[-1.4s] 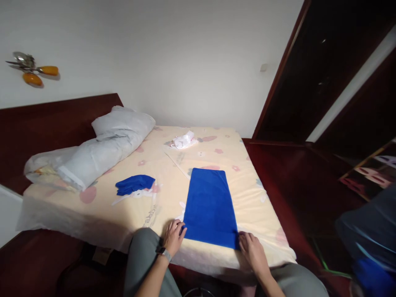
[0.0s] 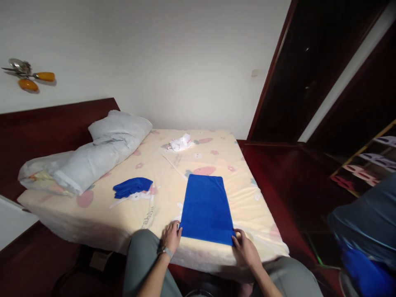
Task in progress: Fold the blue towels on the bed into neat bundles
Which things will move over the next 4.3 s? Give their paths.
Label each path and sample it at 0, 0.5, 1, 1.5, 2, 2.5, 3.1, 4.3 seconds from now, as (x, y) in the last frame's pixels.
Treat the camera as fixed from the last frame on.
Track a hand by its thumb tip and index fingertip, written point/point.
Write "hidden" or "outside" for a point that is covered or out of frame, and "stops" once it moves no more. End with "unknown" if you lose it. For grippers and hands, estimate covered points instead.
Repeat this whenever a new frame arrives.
blue towel: (207, 208) (207, 207) (207, 212) (206, 213) (206, 207) (206, 216) stops
left hand: (179, 227)/(180, 223) (179, 235)/(187, 226) (180, 225)/(181, 225) (180, 228)/(181, 224) (181, 226)/(183, 221) (180, 228)/(180, 227) (184, 225)/(181, 229) (181, 231)/(182, 225)
right hand: (234, 235)/(234, 232) (233, 243)/(228, 231) (234, 235)/(232, 235) (235, 240)/(232, 233) (233, 233)/(231, 228) (234, 233)/(232, 235) (234, 230)/(232, 235) (233, 235)/(230, 232)

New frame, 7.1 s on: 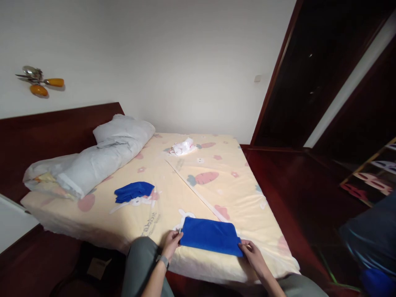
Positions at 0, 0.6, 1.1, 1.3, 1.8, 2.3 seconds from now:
blue towel: (210, 236) (213, 242) (211, 231) (211, 231) (214, 241) (216, 253)
left hand: (183, 232)/(181, 236) (181, 250)/(188, 237) (187, 224)/(186, 229) (189, 222)/(186, 229) (188, 229)/(186, 229) (189, 235)/(185, 234)
right hand: (239, 243)/(241, 246) (244, 263)/(237, 248) (236, 231)/(236, 233) (235, 231)/(235, 235) unknown

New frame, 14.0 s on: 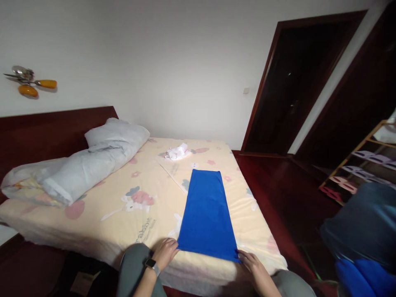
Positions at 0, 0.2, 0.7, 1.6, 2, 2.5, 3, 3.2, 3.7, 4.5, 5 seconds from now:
left hand: (179, 248)/(180, 251) (177, 254)/(182, 254) (182, 236)/(179, 243) (181, 233)/(182, 236) (182, 231)/(183, 236) (181, 240)/(182, 238) (181, 233)/(182, 236) (183, 231)/(183, 233) (184, 228)/(182, 229) (183, 245)/(191, 232) (178, 241)/(189, 232)
right hand: (242, 262)/(234, 257) (239, 265)/(232, 261) (235, 248)/(232, 251) (236, 245)/(235, 250) (237, 244)/(235, 248) (238, 250)/(239, 257) (237, 243)/(235, 248) (237, 243)/(235, 246) (237, 241)/(236, 244) (236, 259)/(230, 238) (236, 249)/(229, 237)

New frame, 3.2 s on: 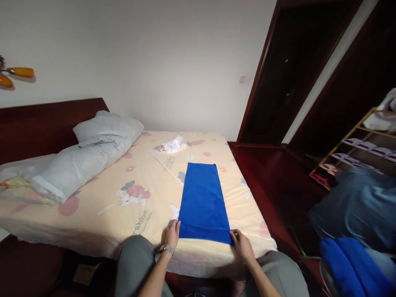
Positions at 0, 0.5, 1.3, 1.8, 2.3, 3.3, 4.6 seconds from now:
left hand: (179, 222)/(180, 224) (180, 219)/(179, 221) (180, 235)/(187, 223) (175, 232)/(185, 223) (173, 246)/(183, 236) (179, 227)/(178, 229) (175, 236)/(186, 224)
right hand: (231, 230)/(229, 234) (232, 229)/(230, 232) (230, 245)/(224, 227) (230, 236)/(223, 226) (235, 252)/(226, 241) (230, 233)/(230, 238) (231, 241)/(223, 227)

